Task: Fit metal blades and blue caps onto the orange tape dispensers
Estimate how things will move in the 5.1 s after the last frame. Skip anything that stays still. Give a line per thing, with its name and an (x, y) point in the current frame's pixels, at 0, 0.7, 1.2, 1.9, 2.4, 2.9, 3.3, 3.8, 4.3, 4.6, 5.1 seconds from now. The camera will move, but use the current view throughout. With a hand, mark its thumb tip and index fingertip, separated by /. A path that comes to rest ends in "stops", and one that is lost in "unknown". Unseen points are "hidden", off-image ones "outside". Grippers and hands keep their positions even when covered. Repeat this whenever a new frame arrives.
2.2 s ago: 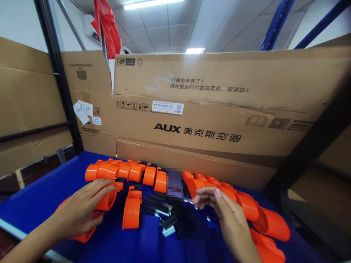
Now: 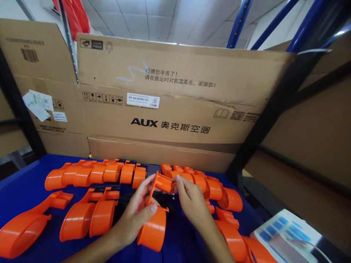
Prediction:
orange tape dispenser: (154, 218) (144, 222) (144, 221) (145, 223) (144, 222) (143, 220) (143, 219) (142, 220) (144, 220) (149, 222) (150, 219)
serrated metal blade: hidden hidden (167, 196) (166, 197) (166, 197) (169, 181) (167, 178) (169, 179) (168, 179) (165, 180) (157, 175)
left hand: (157, 202)/(156, 174) (146, 189)/(144, 174) (147, 189)/(145, 174) (147, 191)/(145, 175) (147, 190)/(145, 176) (146, 188)/(144, 174) (143, 187)/(141, 175) (142, 186)/(142, 175) (146, 188)/(143, 174) stops
right hand: (176, 178)/(173, 189) (175, 193)/(174, 195) (175, 195)/(174, 195) (173, 196)/(170, 196) (174, 195)/(172, 199) (173, 184)/(173, 189) (171, 179)/(170, 183) (172, 178)/(171, 184) (171, 180)/(171, 184) (168, 180)/(166, 181) (168, 182)/(163, 180)

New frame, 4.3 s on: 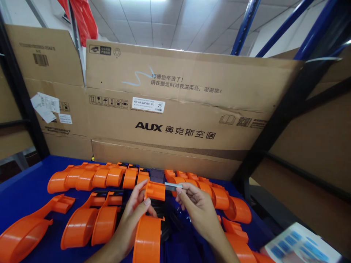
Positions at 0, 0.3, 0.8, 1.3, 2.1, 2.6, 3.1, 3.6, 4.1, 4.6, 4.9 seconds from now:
orange tape dispenser: (148, 230) (154, 233) (154, 230) (155, 236) (154, 236) (157, 236) (156, 236) (150, 239) (150, 240) (149, 237) (149, 240)
serrated metal blade: (173, 186) (170, 187) (162, 182) (160, 186) (160, 187) (159, 187) (158, 187) (157, 188) (158, 189) (157, 187) (156, 191)
black plastic roller: hidden hidden hidden hidden hidden (163, 193) (160, 193) (157, 194) (157, 194) (156, 193) (155, 198)
left hand: (150, 195)/(147, 180) (152, 197)/(149, 181) (151, 196)/(147, 180) (154, 199)/(151, 182) (154, 199)/(151, 183) (155, 201)/(151, 184) (155, 204)/(151, 185) (155, 203)/(150, 184) (156, 203)/(150, 185) (155, 202)/(150, 185) (155, 201)/(149, 189)
right hand: (176, 188)/(175, 191) (173, 188)/(171, 189) (173, 190)/(168, 187) (175, 193)/(175, 200) (177, 209)/(177, 210) (171, 198)/(167, 189) (167, 198)/(163, 190) (180, 203)/(180, 205) (178, 207)/(182, 213) (180, 199)/(184, 205) (175, 196)/(180, 200)

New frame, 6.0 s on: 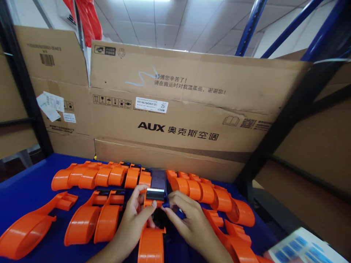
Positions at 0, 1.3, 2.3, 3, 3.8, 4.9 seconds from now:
orange tape dispenser: (151, 237) (152, 249) (148, 239) (150, 238) (152, 237) (146, 202)
serrated metal blade: (155, 190) hidden hidden hidden hidden (141, 197)
small blue cap: (167, 203) (159, 205) (144, 193) (144, 193) (146, 193) hidden
large blue plastic cover: hidden hidden hidden (180, 219) (180, 205) (169, 207)
left hand: (156, 199)/(149, 187) (162, 210)/(164, 193) (143, 190)/(157, 188) unknown
right hand: (166, 206)/(172, 211) (164, 202)/(166, 199) (174, 241)/(166, 247) (178, 216)/(175, 218) (182, 189)/(176, 173) (165, 218)/(167, 188)

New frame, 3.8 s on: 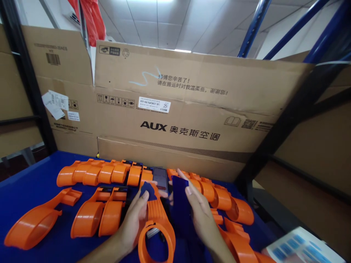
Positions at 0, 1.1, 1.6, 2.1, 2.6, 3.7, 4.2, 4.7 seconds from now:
orange tape dispenser: (156, 230) (150, 197) (156, 192) (151, 193) (164, 213) (61, 217) (60, 220) (60, 220)
orange tape dispenser: (36, 223) (36, 223) (36, 223) (36, 223) (36, 223) hidden (29, 230) (73, 204)
large blue plastic cover: (182, 203) (171, 204) (168, 204) (172, 202) (178, 190) hidden hidden hidden
left hand: (148, 191)/(157, 184) (156, 205)/(150, 178) (156, 198)/(150, 186) (156, 200)/(148, 175) (165, 228)/(156, 192) (50, 225)/(73, 201) (36, 232)/(57, 203) (64, 219)/(70, 199)
right hand: (184, 187)/(177, 172) (167, 215)/(169, 186) (166, 213)/(165, 189) (166, 209)/(170, 185) (179, 195)/(175, 182) (188, 187)/(176, 183) (192, 188)/(179, 183) (184, 191)/(174, 188)

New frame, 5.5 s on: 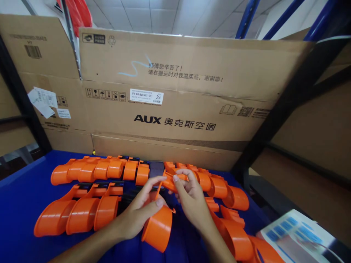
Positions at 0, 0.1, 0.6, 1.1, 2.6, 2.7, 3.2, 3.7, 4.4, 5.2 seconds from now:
orange tape dispenser: (159, 220) (152, 218) (135, 208) (136, 208) (150, 216) (150, 215) (150, 217) (147, 217) (155, 222) (149, 219)
serrated metal blade: hidden hidden hidden hidden (172, 175) (172, 175) (168, 177) (168, 176) (165, 178) (159, 175)
left hand: (162, 198)/(165, 178) (155, 191)/(155, 173) (139, 177)/(139, 166) (141, 178)/(140, 169) (149, 186)/(147, 173) (148, 184)/(146, 172) (152, 186)/(150, 171) (148, 184)/(146, 170) (155, 194)/(155, 175) (151, 185)/(151, 171)
right hand: (174, 175)/(174, 173) (176, 175)/(171, 175) (155, 203)/(150, 206) (153, 200)/(153, 209) (176, 176)/(178, 171) (176, 177)/(177, 172) (173, 177)/(172, 173) (177, 177)/(174, 175) (171, 181)/(169, 182) (168, 184)/(164, 180)

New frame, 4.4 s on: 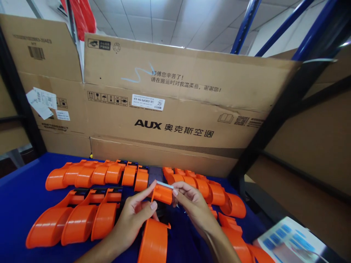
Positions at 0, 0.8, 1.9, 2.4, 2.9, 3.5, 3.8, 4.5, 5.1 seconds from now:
orange tape dispenser: (155, 232) (150, 228) (151, 230) (152, 227) (157, 232) (149, 235) stops
serrated metal blade: (165, 185) (160, 182) (160, 183) (158, 181) (160, 185) (157, 186) stops
black plastic roller: hidden hidden hidden (175, 186) (164, 191) (157, 192) stops
left hand: (156, 202)/(155, 182) (152, 192)/(151, 177) (153, 189)/(151, 174) (152, 192)/(147, 176) (158, 202)/(154, 182) (155, 200)/(150, 182) (155, 199)/(150, 183) (156, 200)/(151, 185) (156, 201)/(152, 186)
right hand: (172, 189)/(170, 189) (168, 191)/(164, 187) (167, 203)/(173, 208) (174, 189)/(175, 194) (169, 195)/(166, 188) (186, 202)/(186, 200) (181, 205)/(186, 204) (177, 204)/(175, 204) (177, 206)/(178, 205)

